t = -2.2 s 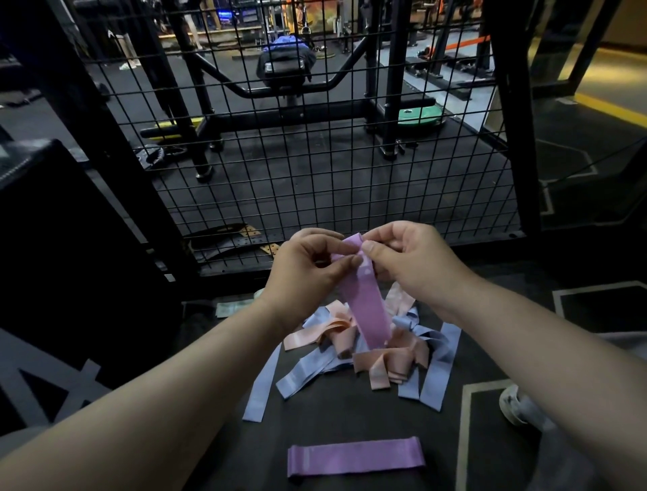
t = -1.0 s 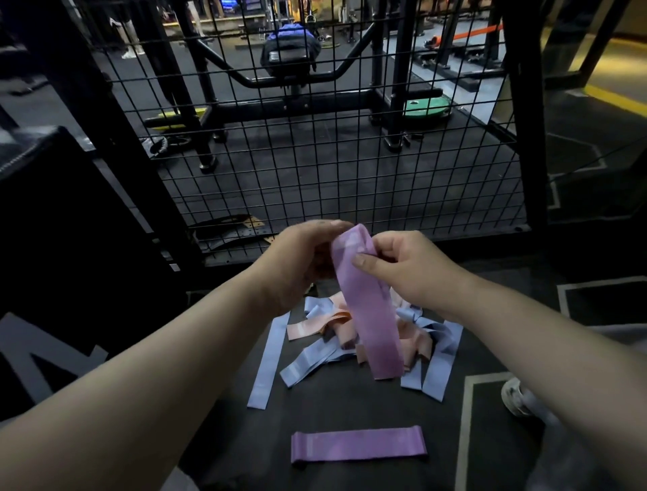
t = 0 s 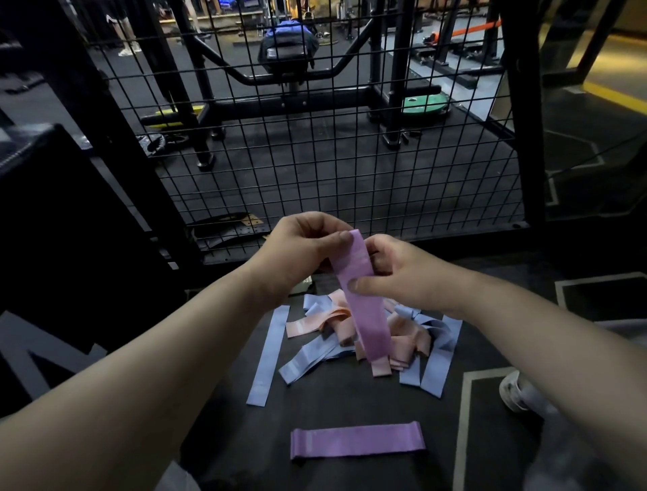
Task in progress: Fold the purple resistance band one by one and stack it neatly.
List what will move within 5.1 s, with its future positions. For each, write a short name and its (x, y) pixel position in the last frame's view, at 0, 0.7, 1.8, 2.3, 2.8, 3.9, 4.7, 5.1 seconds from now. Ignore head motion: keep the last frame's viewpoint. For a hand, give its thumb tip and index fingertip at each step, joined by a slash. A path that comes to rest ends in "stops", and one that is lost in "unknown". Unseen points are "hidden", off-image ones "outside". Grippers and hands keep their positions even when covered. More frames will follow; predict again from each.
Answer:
purple resistance band: (366, 299) (336, 285) (352, 308) (357, 396) (357, 431) stops
pile of pink and blue resistance bands: (354, 337) (354, 337) (354, 337) (354, 337) (354, 337) (354, 337) (366, 313) (368, 316)
left hand: (348, 241)/(349, 241) (263, 208)/(265, 207) (272, 303)/(277, 295) (297, 381)/(294, 372) (296, 431)/(299, 424) (310, 445)/(315, 425) (326, 375)/(314, 357) (322, 369)/(310, 342)
right hand: (347, 286)/(348, 257) (374, 329)/(373, 322) (431, 278)/(426, 280) (427, 360)/(425, 362) (417, 420)/(415, 418) (416, 454)/(395, 417) (376, 357)/(375, 329) (368, 363)/(365, 356)

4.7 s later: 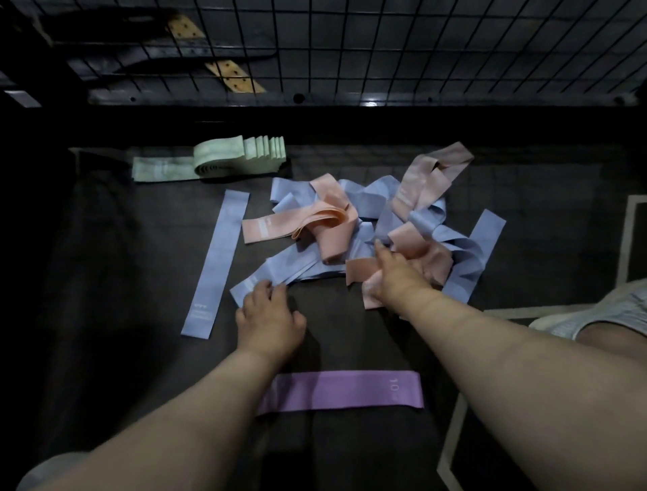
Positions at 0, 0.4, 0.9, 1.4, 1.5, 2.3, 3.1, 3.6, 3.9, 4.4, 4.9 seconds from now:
stack of purple resistance bands: (342, 393) (342, 393) (342, 393) (342, 393) (342, 393) (335, 391) (333, 393) (391, 392) (392, 392) (382, 393) (376, 391)
left hand: (299, 310)/(283, 279) (294, 295)/(278, 253) (363, 286)/(376, 261) (271, 321)/(251, 297) (266, 350)/(228, 341) (270, 389)/(248, 394) (273, 381)/(262, 383) (369, 381)/(355, 386) (347, 360)/(377, 389) (351, 380)/(359, 388) (342, 378)/(330, 372)
right hand: (373, 285)/(377, 243) (361, 294)/(358, 282) (386, 253)/(399, 232) (393, 356)/(403, 335) (406, 372)/(425, 361) (414, 382)/(422, 379) (352, 409)/(347, 391) (364, 382)/(355, 387) (366, 391)/(370, 387) (401, 387)/(408, 381) (412, 389)/(419, 386)

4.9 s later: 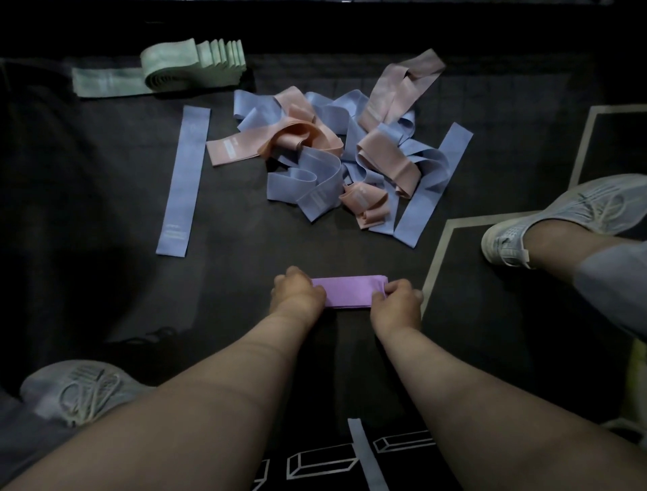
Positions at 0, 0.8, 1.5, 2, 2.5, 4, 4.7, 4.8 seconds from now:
stack of purple resistance bands: (348, 292) (350, 291) (351, 293) (332, 270) (333, 275) hidden hidden hidden
left hand: (316, 283)/(306, 280) (314, 281)/(324, 281) (316, 289)/(323, 289) (295, 279)/(294, 267) (300, 277)/(297, 267) unknown
right hand: (380, 289)/(386, 286) (374, 288)/(386, 281) (373, 290)/(381, 277) (355, 284)/(357, 276) (356, 284)/(358, 275) outside unknown

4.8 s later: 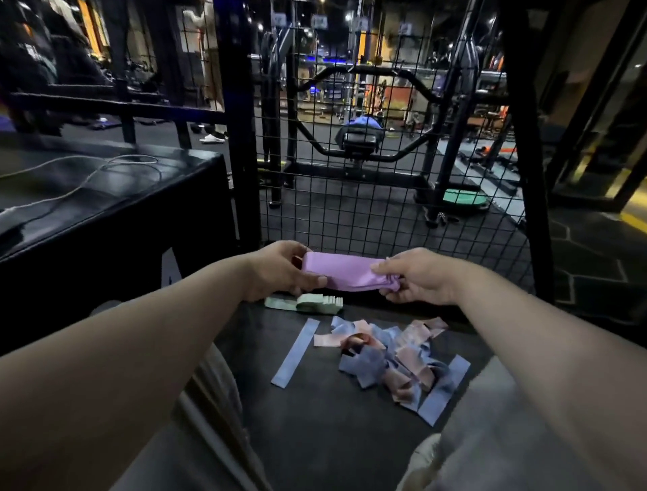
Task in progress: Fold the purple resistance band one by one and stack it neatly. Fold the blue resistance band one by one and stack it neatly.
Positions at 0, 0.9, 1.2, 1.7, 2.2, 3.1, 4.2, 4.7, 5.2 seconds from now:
stack of purple resistance bands: (349, 271) (357, 311) (369, 310) stops
blue resistance band: hidden hidden hidden hidden hidden (381, 329) (366, 333) (365, 331) (361, 303)
pile of pink and blue resistance bands: (389, 360) (389, 360) (389, 360) (389, 360) (389, 360) (391, 368) (388, 378) (398, 378) (398, 378)
left hand: (327, 285)/(318, 266) (339, 306)/(339, 308) (351, 304)/(354, 308) (363, 306)/(359, 309) (359, 305)/(353, 309) (378, 343)/(374, 328) (350, 329)/(350, 321) (361, 335)/(364, 323) (348, 295)/(350, 294)
right hand: (371, 272)/(373, 276) (372, 312)/(377, 313) (383, 310)/(385, 313) (386, 313)/(390, 315) (385, 309)/(393, 311) (385, 347)/(384, 342) (381, 335)/(387, 326) (374, 320)/(375, 320) (375, 291)/(373, 282)

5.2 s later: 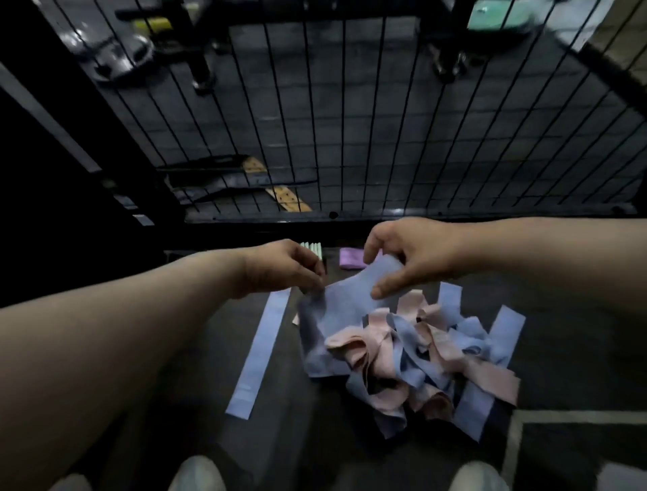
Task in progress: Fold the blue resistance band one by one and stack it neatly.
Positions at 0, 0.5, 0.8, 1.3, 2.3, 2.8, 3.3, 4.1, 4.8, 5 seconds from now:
blue resistance band: (346, 301) (326, 430) outside outside outside (341, 456) outside outside outside outside
blue resistance band: (259, 352) (259, 352) (259, 352) (259, 352) (259, 352) (259, 352) (259, 352) (259, 348) (254, 377) (277, 427)
left hand: (316, 292)/(320, 291) outside outside outside outside unknown
right hand: (370, 294)/(365, 264) (423, 347)/(392, 267) outside/(438, 445) outside (603, 417)/(593, 433) (430, 472)/(435, 465) outside outside (378, 462)/(380, 465) (294, 407)/(272, 449)

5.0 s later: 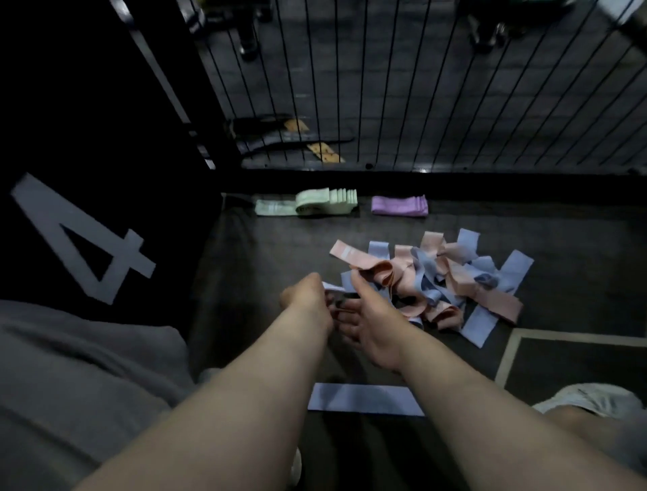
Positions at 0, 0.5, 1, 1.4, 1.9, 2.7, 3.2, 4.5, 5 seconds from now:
blue resistance band: (334, 288) (401, 473) outside (393, 398) (382, 397) (379, 392) (377, 393) (387, 362) (379, 361)
left hand: (323, 285)/(330, 285) (336, 363)/(345, 315) (373, 407)/(382, 421) (332, 400)/(325, 404) (318, 395)/(319, 392) (315, 385)/(308, 395) (316, 393)/(310, 396) (339, 341)/(321, 328) (327, 363)/(317, 338)
right hand: (346, 276)/(327, 307) (358, 359)/(368, 367) (462, 341)/(466, 359) (451, 362)/(444, 352) (447, 411)/(446, 413) (444, 397)/(446, 405) (445, 395)/(451, 395) (467, 350)/(471, 342) (431, 370)/(454, 361)

